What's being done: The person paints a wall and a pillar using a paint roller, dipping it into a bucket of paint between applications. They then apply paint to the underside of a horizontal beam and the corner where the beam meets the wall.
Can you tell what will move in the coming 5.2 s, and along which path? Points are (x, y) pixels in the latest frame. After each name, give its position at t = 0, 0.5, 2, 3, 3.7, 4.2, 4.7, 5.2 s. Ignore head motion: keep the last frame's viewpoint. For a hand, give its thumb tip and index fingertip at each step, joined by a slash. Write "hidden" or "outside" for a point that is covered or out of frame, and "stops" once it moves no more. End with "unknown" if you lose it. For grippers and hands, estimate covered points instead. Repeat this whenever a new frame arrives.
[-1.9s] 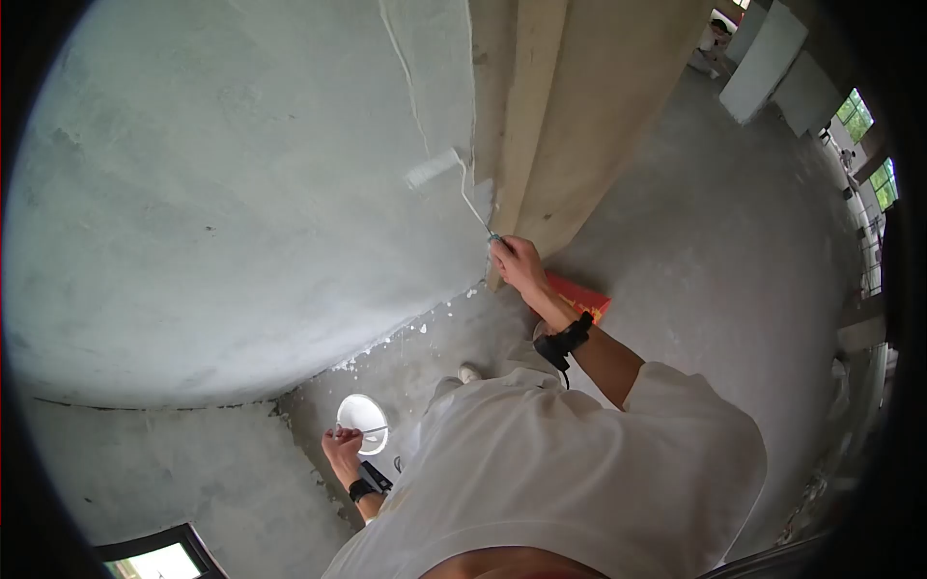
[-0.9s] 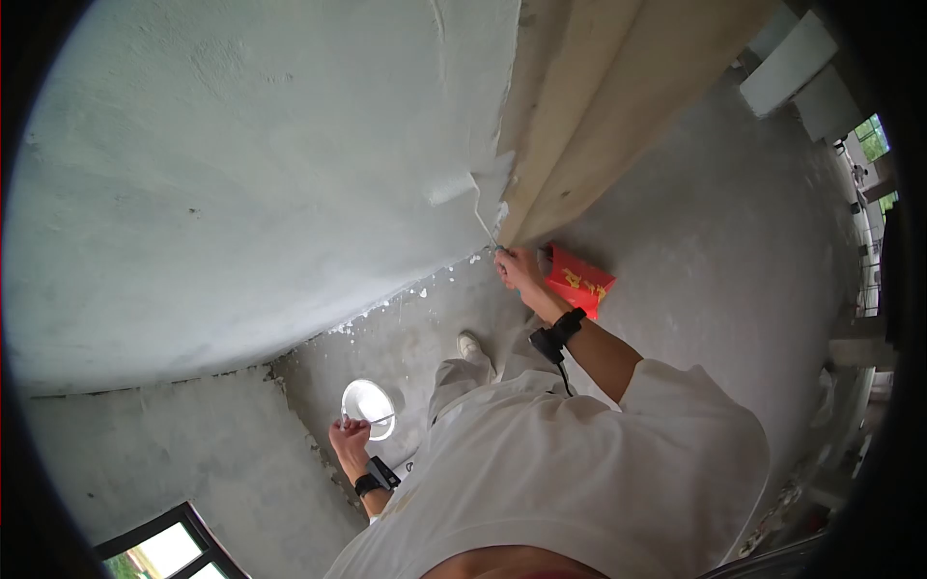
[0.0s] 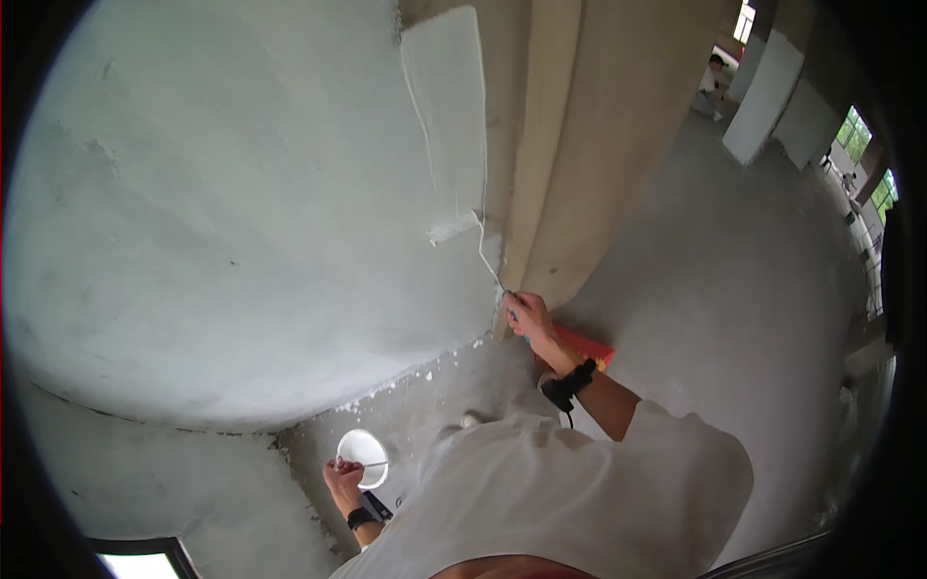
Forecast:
small paint roller with blue handle: (481, 250) (483, 146) outside outside outside outside (535, 50) outside
left hand: (332, 462)/(336, 465) (333, 463)/(339, 467) (363, 470)/(362, 466) (337, 453)/(339, 458) (336, 450)/(339, 455) (337, 447)/(340, 451) (336, 437)/(339, 442) (341, 437)/(343, 440)
right hand: (506, 295)/(507, 309) (518, 217)/(512, 236) outside/(482, 10) (515, 3)/(521, 34) outside/(520, 16) (553, 2)/(557, 44) (571, 125)/(571, 157) outside

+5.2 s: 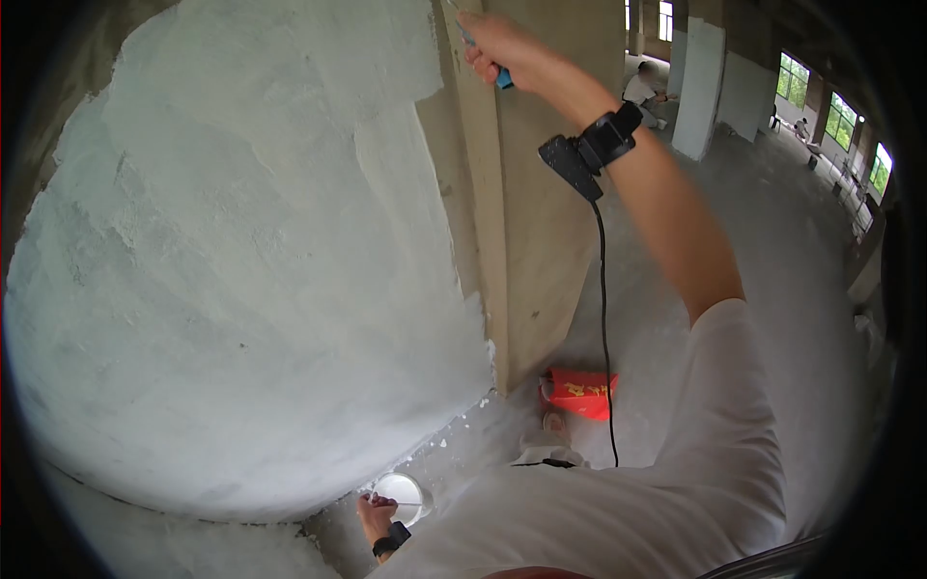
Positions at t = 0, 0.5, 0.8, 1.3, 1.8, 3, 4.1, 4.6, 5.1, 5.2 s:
small paint roller with blue handle: (463, 29) (457, 62) (462, 130) (479, 215) (431, 127) (476, 251) (482, 268) (499, 326) (513, 443) (511, 459)
white paint bucket: (398, 499) (394, 493) (398, 488) (404, 491) (399, 508) (400, 507) (407, 504) (417, 489) (447, 471) (455, 470)
left hand: (368, 496)/(370, 498) (367, 490)/(371, 493) (371, 486)/(375, 489) (373, 490)/(378, 493) (372, 509)/(376, 511) (371, 509)/(375, 512) (377, 506)/(382, 507) (385, 485)/(391, 484) (417, 464)/(422, 466) (427, 462)/(431, 465)
right hand: (455, 11)/(459, 43) (476, 90)/(486, 125) (492, 180)/(501, 203) (509, 260)/(514, 271) (458, 182)/(464, 198) (496, 296)/(498, 311) (504, 306)/(507, 324) (520, 348)/(529, 359) (569, 459)/(572, 456) (566, 470)/(571, 469)

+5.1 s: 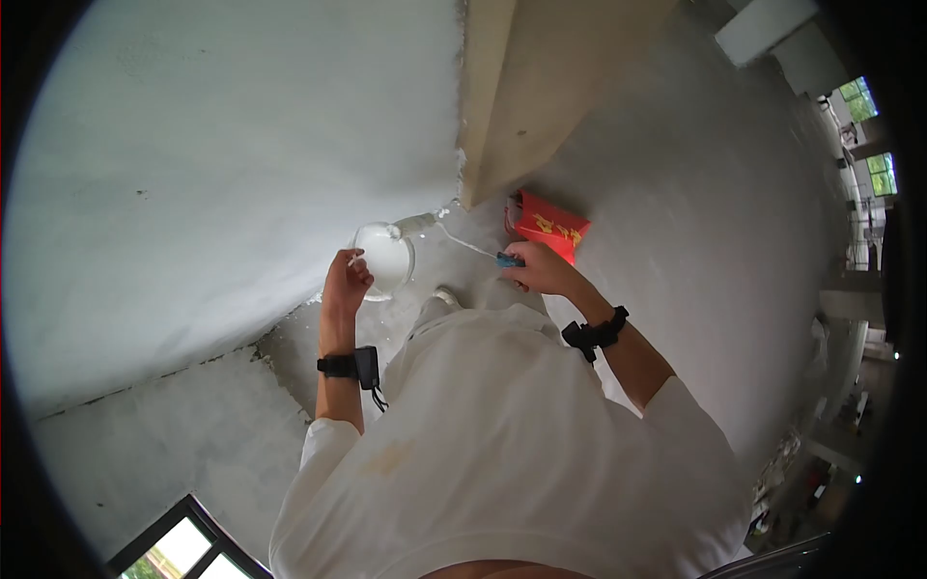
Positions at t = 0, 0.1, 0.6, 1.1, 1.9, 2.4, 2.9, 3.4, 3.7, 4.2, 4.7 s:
small paint roller with blue handle: (452, 237) (446, 255) (437, 271) (429, 269) (423, 242) (432, 242) stops
white paint bucket: (382, 261) (390, 260) (404, 264) (396, 255) (388, 249) (387, 251) (382, 249) stops
left hand: (353, 251)/(358, 254) (362, 248)/(366, 252) (381, 243)/(383, 247) (370, 239)/(373, 241) (350, 219)/(359, 227) (347, 216)/(356, 226) (344, 217)/(351, 227) stops
right hand: (508, 270)/(511, 268) (502, 281)/(508, 282) (456, 272)/(469, 281) (442, 269)/(450, 284) (463, 272)/(473, 268) (479, 269)/(489, 266) (479, 266)/(485, 258) (477, 249)/(491, 247) (470, 254)/(486, 257) (470, 253)/(485, 257) (470, 253)/(480, 252)

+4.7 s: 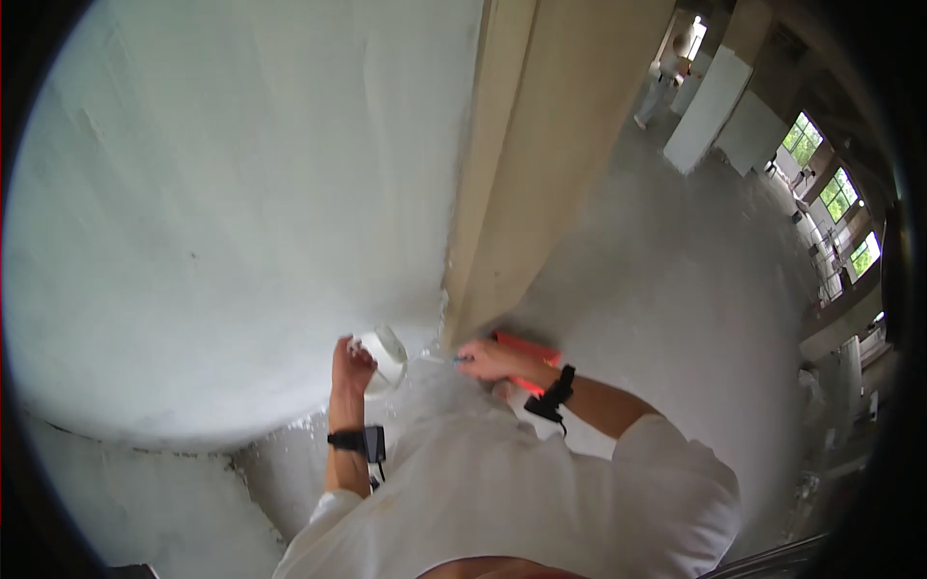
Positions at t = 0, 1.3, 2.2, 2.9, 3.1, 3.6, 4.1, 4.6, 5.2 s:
small paint roller with blue handle: (429, 356) (420, 358) (410, 317) (423, 345) (430, 344) (422, 341) (414, 372) (420, 368) (447, 264)
white paint bucket: (380, 363) (384, 359) (377, 362) (381, 360) (385, 361) (382, 361) (365, 365) (356, 371) (359, 372)
right hand: (458, 366)/(466, 367) (460, 371)/(464, 367) (476, 335)/(478, 334) (468, 347)/(479, 344) (477, 349)/(486, 345) (468, 371)/(479, 374) (444, 409)/(451, 420) (447, 418)/(459, 422) (467, 333)/(456, 345)

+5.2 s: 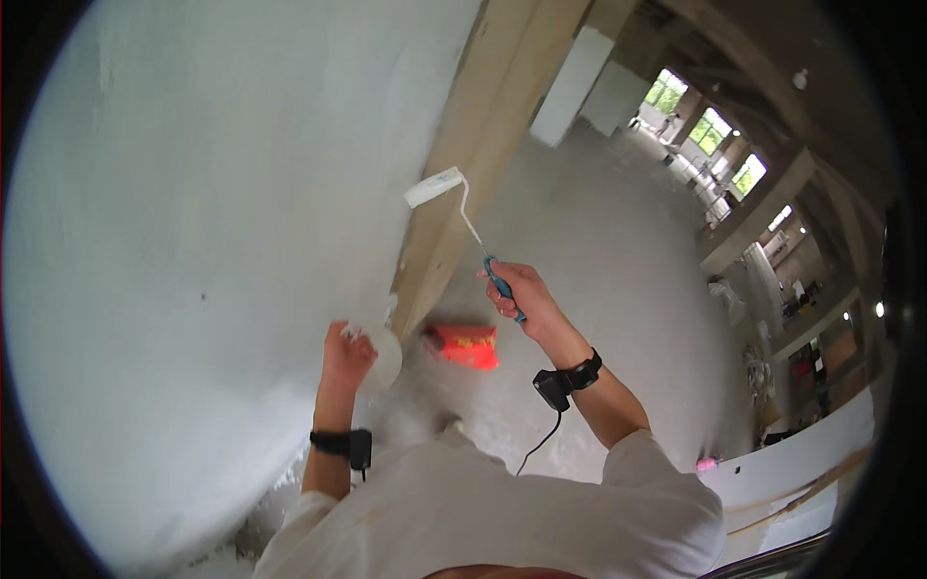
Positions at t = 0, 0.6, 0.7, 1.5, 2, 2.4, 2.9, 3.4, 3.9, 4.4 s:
small paint roller with blue handle: (465, 216) outside outside outside outside outside outside outside outside outside
white paint bucket: (377, 358) (370, 381) (369, 381) (376, 375) (373, 375) (371, 372) (370, 390) (377, 382) (385, 373) (391, 385)
left hand: (344, 321)/(353, 335) (340, 340)/(347, 354) (341, 345)/(348, 358) (348, 340)/(354, 353) (344, 338)/(349, 352) (343, 335)/(345, 348) (338, 351)/(341, 363) unknown
right hand: (497, 263)/(487, 278) (570, 29)/(559, 45) (567, 9)/(557, 27) (571, 10)/(564, 29) (570, 10)/(563, 31) (567, 11)/(560, 30) (573, 2)/(564, 22) (572, 1)/(562, 19) stops

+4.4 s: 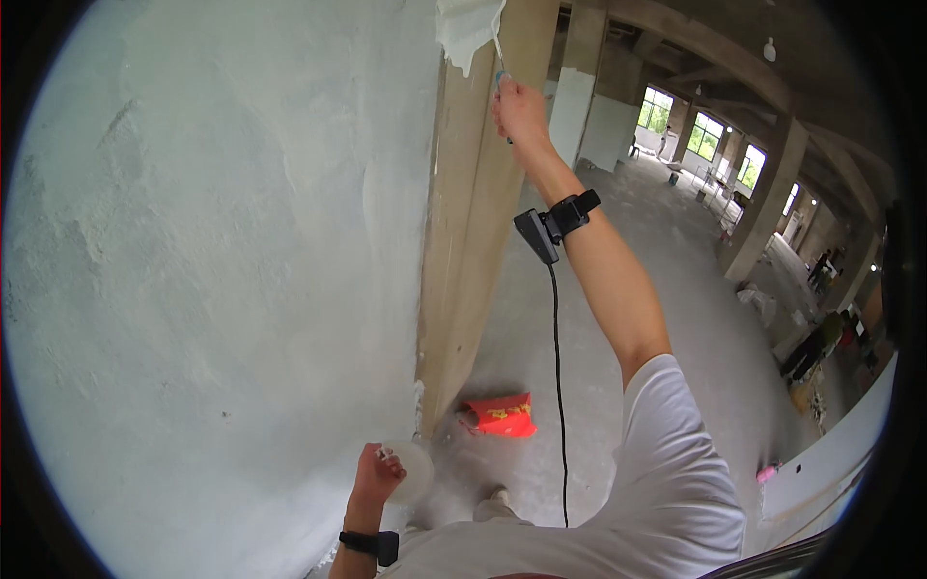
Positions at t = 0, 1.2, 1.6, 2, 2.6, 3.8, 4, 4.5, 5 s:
small paint roller with blue handle: (497, 43) (502, 45) (500, 37) (489, 102) (481, 92) (475, 98) (479, 95) (481, 106) (486, 26)
white paint bucket: (407, 470) (396, 476) (404, 474) (409, 469) (396, 461) (393, 458) stops
right hand: (503, 77)/(496, 100) (505, 77)/(495, 104) (504, 79)/(498, 103) (494, 155)/(491, 180) (488, 137)/(486, 159) (478, 146)/(474, 164) (483, 138)/(481, 159) (484, 161)/(481, 178) (489, 52)/(487, 72)

